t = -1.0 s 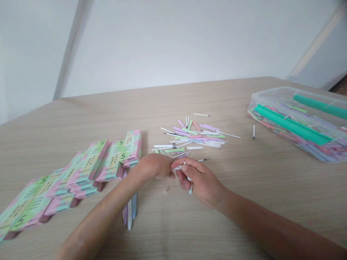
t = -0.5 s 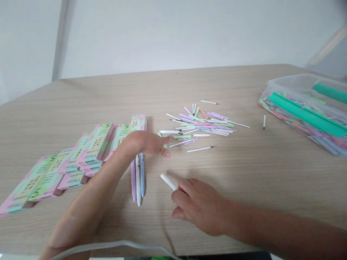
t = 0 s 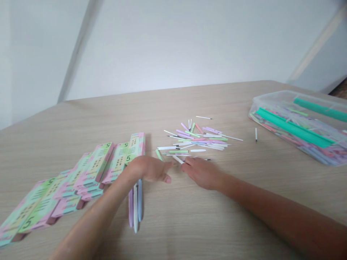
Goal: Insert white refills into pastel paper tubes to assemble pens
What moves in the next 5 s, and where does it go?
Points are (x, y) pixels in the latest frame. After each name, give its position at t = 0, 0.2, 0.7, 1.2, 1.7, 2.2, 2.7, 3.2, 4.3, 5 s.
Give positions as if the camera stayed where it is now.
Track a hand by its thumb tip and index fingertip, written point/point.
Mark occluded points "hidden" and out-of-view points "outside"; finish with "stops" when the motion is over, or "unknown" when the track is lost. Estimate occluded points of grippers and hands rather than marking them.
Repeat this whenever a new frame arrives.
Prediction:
white tapered pen tube: (179, 160) (181, 151) (194, 150) (177, 168) (190, 159) (188, 173) (187, 174) (213, 140) hidden hidden
right hand: (187, 171)/(186, 171) (189, 164)/(187, 165) (202, 149)/(197, 148) (184, 176)/(182, 174) (183, 168)/(180, 178) (183, 194)/(184, 195) (186, 179)/(184, 175) (215, 141)/(214, 141) (221, 136)/(220, 138) (222, 136)/(221, 137)

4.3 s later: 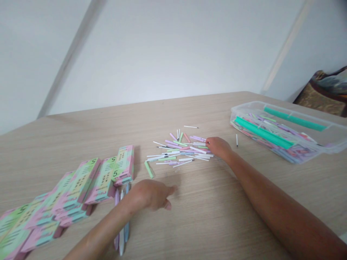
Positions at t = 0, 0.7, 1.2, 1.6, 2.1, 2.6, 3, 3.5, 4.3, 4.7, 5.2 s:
white pen barrel: hidden hidden (200, 132) (178, 173) (166, 184) (162, 188) (164, 193) (165, 197) (166, 198) stops
left hand: (169, 209)/(177, 188) (163, 213)/(176, 195) (161, 208)/(176, 195) unknown
right hand: (207, 144)/(207, 146) (208, 144)/(207, 145) (207, 137)/(206, 135) (189, 167)/(187, 167) (169, 187)/(167, 183) (175, 175)/(175, 168) (186, 178)/(182, 176) (191, 171)/(190, 173) (190, 174)/(190, 175) stops

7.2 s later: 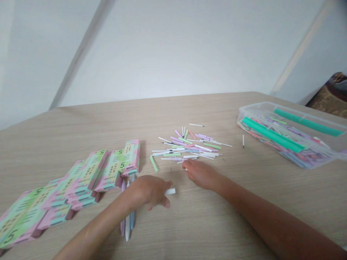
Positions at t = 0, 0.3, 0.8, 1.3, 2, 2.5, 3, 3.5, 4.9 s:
white tapered pen tube: hidden hidden hidden (186, 177) (183, 183) (182, 182) (182, 185) (182, 185) (184, 189)
white pen barrel: (170, 191) (172, 194) (170, 191) (164, 181) (165, 184) (167, 186) (166, 186) (166, 185) (170, 186)
small white pen plunger: (186, 170) (186, 170) (186, 168) (176, 179) (173, 185) stops
left hand: (164, 209)/(171, 187) (162, 214)/(172, 192) (163, 210)/(171, 187) (161, 197)/(166, 185) (163, 199)/(166, 190) (165, 204)/(169, 190) (165, 203)/(161, 200) (163, 201)/(162, 198) (171, 195)/(177, 173)
right hand: (188, 172)/(186, 172) (189, 171)/(180, 163) (190, 172)/(182, 166) (182, 182)/(172, 178) (179, 188)/(168, 179) (175, 187)/(167, 180) (172, 192)/(168, 184) (171, 191)/(170, 187) (173, 191)/(172, 189)

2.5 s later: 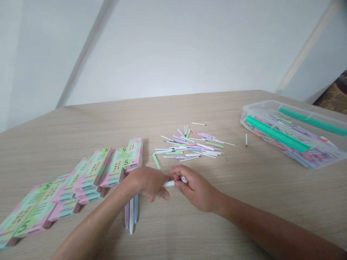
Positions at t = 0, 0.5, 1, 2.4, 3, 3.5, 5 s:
white tapered pen tube: (184, 179) (185, 182) (184, 182) (187, 186) (190, 174) hidden (207, 153)
white pen barrel: (169, 183) (168, 183) (168, 182) (173, 183) (170, 183) (165, 185) (162, 181)
left hand: (167, 200)/(171, 187) (167, 199)/(164, 196) (166, 197)/(165, 194) (174, 192)/(179, 170) (174, 198)/(175, 179) (171, 199)/(176, 169) (167, 197)/(172, 171)
right hand: (178, 184)/(170, 177) (175, 189)/(170, 181) (174, 188)/(173, 184) (176, 188)/(175, 185) (183, 180)/(178, 171) (198, 154)/(198, 156) (202, 153)/(201, 154)

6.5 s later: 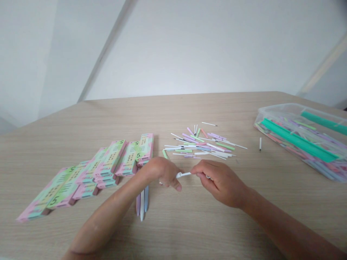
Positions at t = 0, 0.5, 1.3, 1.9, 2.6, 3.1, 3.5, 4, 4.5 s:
white tapered pen tube: (208, 176) (208, 172) (207, 176) (206, 178) hidden hidden hidden hidden (212, 159)
white pen barrel: (178, 176) (179, 176) (180, 179) (177, 175) (167, 169) (169, 168) stops
white pen refill: (185, 174) (187, 173) (187, 176) (185, 173) (175, 166) stops
left hand: (181, 194)/(184, 175) (182, 195)/(183, 181) (182, 197)/(187, 175) (180, 194)/(185, 177) (173, 184)/(179, 165) (172, 184)/(180, 166) (173, 186)/(175, 174) (168, 184)/(175, 176) (170, 186)/(177, 171)
right hand: (199, 176)/(192, 176) (195, 173)/(194, 171) (194, 174)/(195, 176) (193, 182)/(191, 167) (189, 166)/(190, 166) (184, 165)/(182, 163) (183, 168)/(181, 171) (187, 166)/(183, 163) (203, 147)/(200, 144)

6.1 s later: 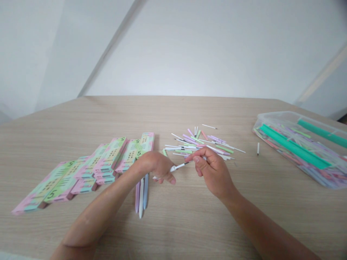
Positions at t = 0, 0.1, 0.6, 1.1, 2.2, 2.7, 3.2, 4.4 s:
white tapered pen tube: (205, 158) (204, 159) (198, 165) (205, 162) (203, 161) (203, 160) (199, 164) (185, 174)
white pen barrel: (172, 169) (172, 169) (173, 170) (171, 168) (173, 171) (174, 171) (175, 172) (175, 177)
left hand: (175, 185)/(164, 185) (174, 185)/(164, 185) (175, 186)/(167, 184) (173, 185)/(165, 185) (175, 188)/(173, 183) (176, 189)/(174, 181) (177, 190)/(173, 183) (176, 193)/(165, 193)
right hand: (196, 156)/(190, 160) (195, 157)/(191, 160) (188, 165)/(187, 165) (202, 160)/(200, 148) (203, 162)/(197, 160) (203, 163)/(196, 161) (200, 165)/(193, 164) (189, 176)/(185, 176)

